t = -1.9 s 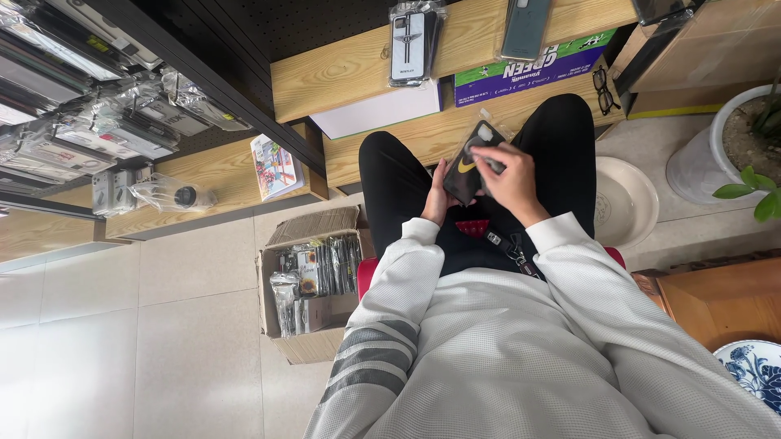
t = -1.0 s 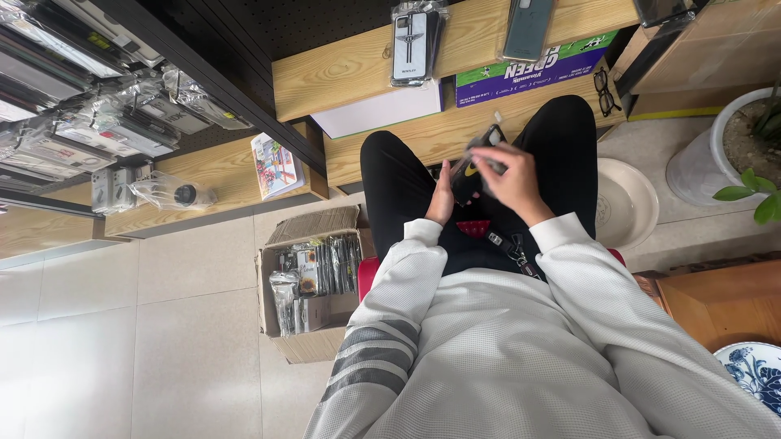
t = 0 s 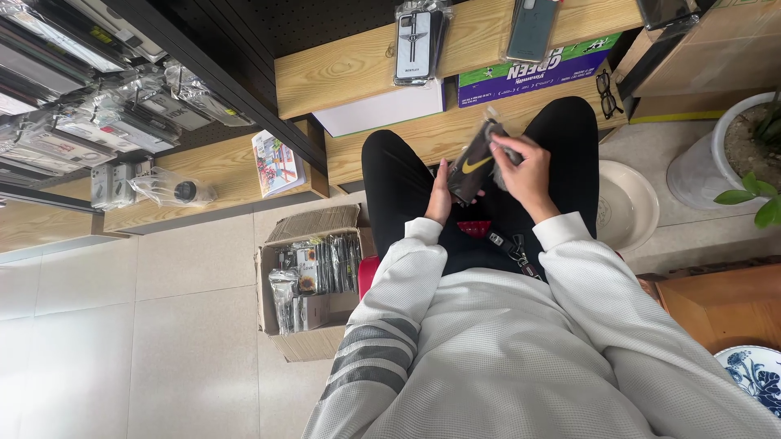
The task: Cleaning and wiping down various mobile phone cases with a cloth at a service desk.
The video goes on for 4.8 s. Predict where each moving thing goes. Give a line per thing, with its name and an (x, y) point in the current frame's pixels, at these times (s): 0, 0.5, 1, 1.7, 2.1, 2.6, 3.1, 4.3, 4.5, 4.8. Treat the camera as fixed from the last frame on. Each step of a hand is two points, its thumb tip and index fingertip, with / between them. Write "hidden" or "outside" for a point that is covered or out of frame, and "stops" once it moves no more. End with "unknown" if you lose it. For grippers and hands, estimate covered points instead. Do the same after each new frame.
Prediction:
dark green phone case with yellow Nike swoosh: (475, 163) (477, 155) (457, 151) (456, 152) (451, 141) (475, 159) (458, 147) (486, 162) (493, 171) (484, 166)
small gray cleaning cloth: (504, 152) (487, 172) (479, 178) (487, 180) (484, 176) (500, 164) (498, 160) (522, 145) (514, 149) (493, 165)
left hand: (445, 159)/(469, 160) (456, 158)/(472, 161) (433, 155)/(447, 158) (427, 154)/(444, 156) (441, 155)/(446, 144) (459, 162)/(469, 156) (456, 162)/(433, 141) (482, 179)/(477, 165) (489, 190)/(484, 173) (483, 183)/(477, 165)
right hand: (490, 147)/(490, 139) (471, 167)/(463, 158) (466, 177)/(458, 168) (470, 167)/(466, 161) (468, 168)/(460, 160) (483, 152)/(475, 141) (485, 148)/(479, 138) (508, 136)/(509, 125) (497, 143)/(495, 132) (476, 163)/(471, 154)

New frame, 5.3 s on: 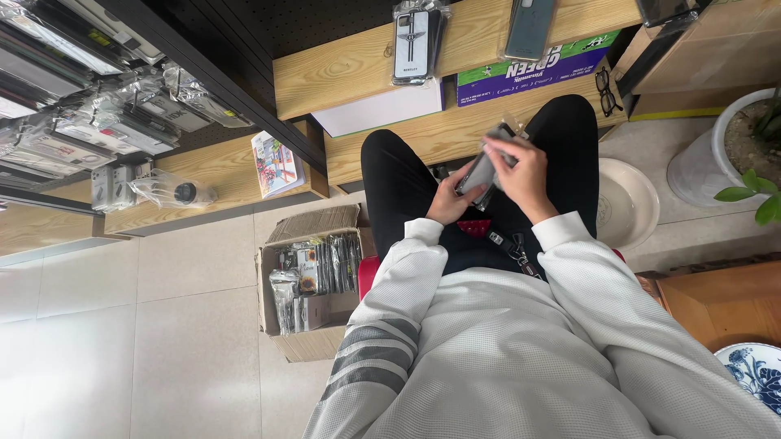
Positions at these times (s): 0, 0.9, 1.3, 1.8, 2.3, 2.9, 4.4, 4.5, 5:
dark green phone case with yellow Nike swoosh: (487, 167) (482, 160) (472, 154) (469, 152) (469, 154) (478, 161) (443, 146) (447, 144) (473, 126)
small gray cleaning cloth: (504, 156) (487, 169) (480, 178) (494, 163) (506, 153) (515, 147) (466, 182) (466, 181) (495, 171)
left hand: (486, 188)/(481, 165) (476, 184)/(469, 165) (472, 174)/(463, 153) (464, 172)/(456, 151) (461, 175)/(455, 154) (467, 179)/(465, 157) (450, 160)/(428, 141) (449, 161)/(431, 143) (430, 158)/(435, 144)
right hand: (485, 149)/(482, 140) (469, 164)/(463, 155) (469, 170)/(464, 163) (479, 160)/(475, 153) (489, 146)/(487, 138) (502, 139)/(499, 132) (458, 188)/(460, 171) (460, 184)/(463, 171) (482, 151)/(491, 146)

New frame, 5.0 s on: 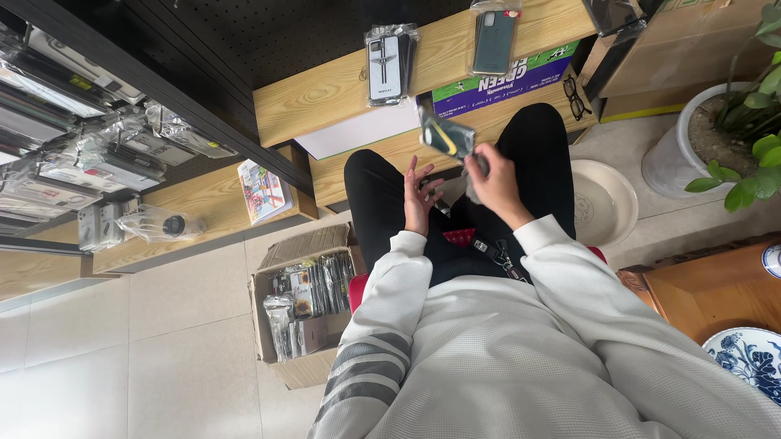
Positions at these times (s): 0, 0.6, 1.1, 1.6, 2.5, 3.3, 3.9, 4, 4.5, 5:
dark green phone case with yellow Nike swoosh: (449, 138) (506, 36) (494, 50) stops
silver phone case with Bentley logo: (384, 67) (384, 67) (384, 67) (379, 64) (392, 95) (438, 166) (436, 166) (443, 169) (446, 169) (452, 171)
small gray cleaning cloth: (475, 179) (500, 81) (488, 110) (477, 168) (477, 172) (453, 186) (456, 187) (460, 167) (462, 161) (466, 161)
left hand: (411, 171)/(416, 156) (415, 173)/(430, 159) (444, 183)/(460, 177) (380, 94)/(362, 81) (408, 108)/(390, 111) (441, 197)/(430, 168) (432, 183)/(429, 167) (432, 180)/(436, 172) (424, 172)/(442, 169) (434, 173)/(449, 172)
right hand: (460, 161)/(469, 155) (517, 57)/(513, 62) (476, 87)/(483, 95) (468, 151)/(466, 152) (463, 158)/(463, 154) (444, 191)/(442, 182) (445, 189)/(442, 184) (453, 174)/(448, 168) (455, 172)/(447, 164) (460, 170)/(450, 160)

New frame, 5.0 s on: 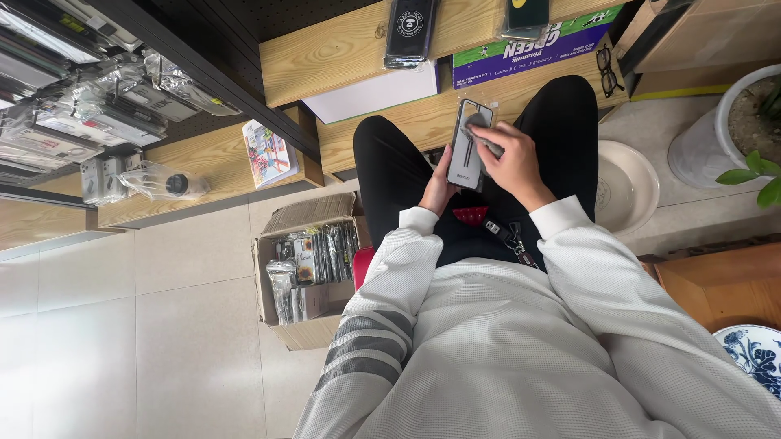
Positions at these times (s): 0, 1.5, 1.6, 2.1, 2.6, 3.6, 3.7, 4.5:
silver phone case with Bentley logo: (470, 144) (459, 147) (447, 142) (437, 139) (461, 144) (476, 158) stops
small gray cleaning cloth: (486, 134) (463, 149) (458, 175) (464, 169) (489, 132) stops
left hand: (449, 146)/(465, 147) (432, 146)/(441, 123) (415, 141)/(428, 123) (414, 140)/(433, 133) (437, 142)/(454, 140) (464, 154)/(473, 136) stops
right hand: (479, 143)/(468, 132) (462, 162)/(451, 155) (453, 176)/(441, 171) (459, 172)/(447, 168) (481, 137)/(475, 126) (479, 136)/(473, 124) (478, 135)/(470, 125) (484, 134)/(477, 121)

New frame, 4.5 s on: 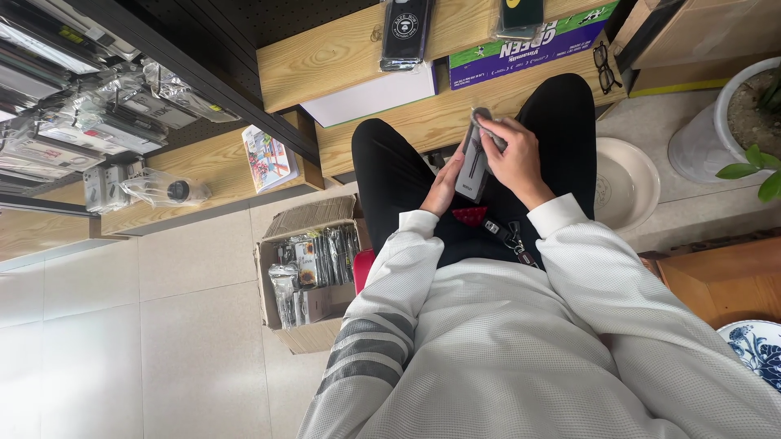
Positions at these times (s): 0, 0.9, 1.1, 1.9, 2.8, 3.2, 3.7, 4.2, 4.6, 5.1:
silver phone case with Bentley logo: (475, 157) (437, 138) (454, 142) (446, 140) (431, 139) (425, 142) (446, 145) (456, 153) (460, 159) (465, 154)
small gray cleaning cloth: (489, 128) (479, 152) (493, 139) (485, 149) (470, 159) (469, 162) (475, 146) (472, 159) (455, 161) (480, 155)
left hand: (463, 155)/(472, 135) (414, 144)/(433, 138) (428, 143)/(449, 138) (422, 143)/(436, 137) (411, 147)/(422, 142) (406, 150)/(409, 140) (424, 144)/(433, 135) (426, 141)/(445, 138) (421, 150)/(447, 150) (469, 170)/(462, 163)
right hand: (480, 134)/(474, 121) (469, 145)/(461, 136) (485, 131)/(477, 118) (476, 145)/(468, 134) (466, 158)/(455, 149) (462, 165)/(451, 158) (470, 150)/(459, 143) (462, 161)/(446, 151) (458, 170)/(440, 167) (471, 150)/(459, 143)

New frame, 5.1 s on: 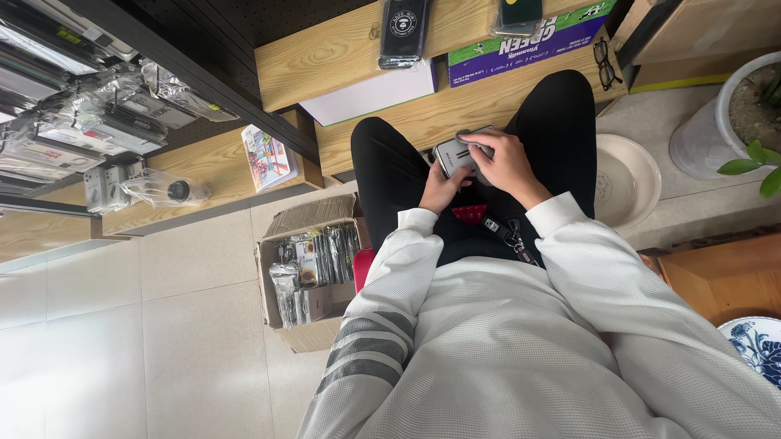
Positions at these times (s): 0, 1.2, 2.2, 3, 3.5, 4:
silver phone case with Bentley logo: (466, 151) (465, 141) (442, 130) (447, 132) (463, 139) (471, 144)
small gray cleaning cloth: (481, 152) (483, 144) (459, 156) (475, 136) (503, 139) (477, 140)
left hand: (469, 168)/(462, 161) (477, 163)/(470, 154) (421, 146)/(429, 143) (426, 146)/(435, 143) (462, 156)/(459, 147) (469, 162)/(469, 148)
right hand: (472, 148)/(460, 140) (474, 144)/(459, 134) (463, 167)/(449, 163) (473, 147)/(455, 134) (499, 124)/(491, 104) (470, 148)/(455, 137)

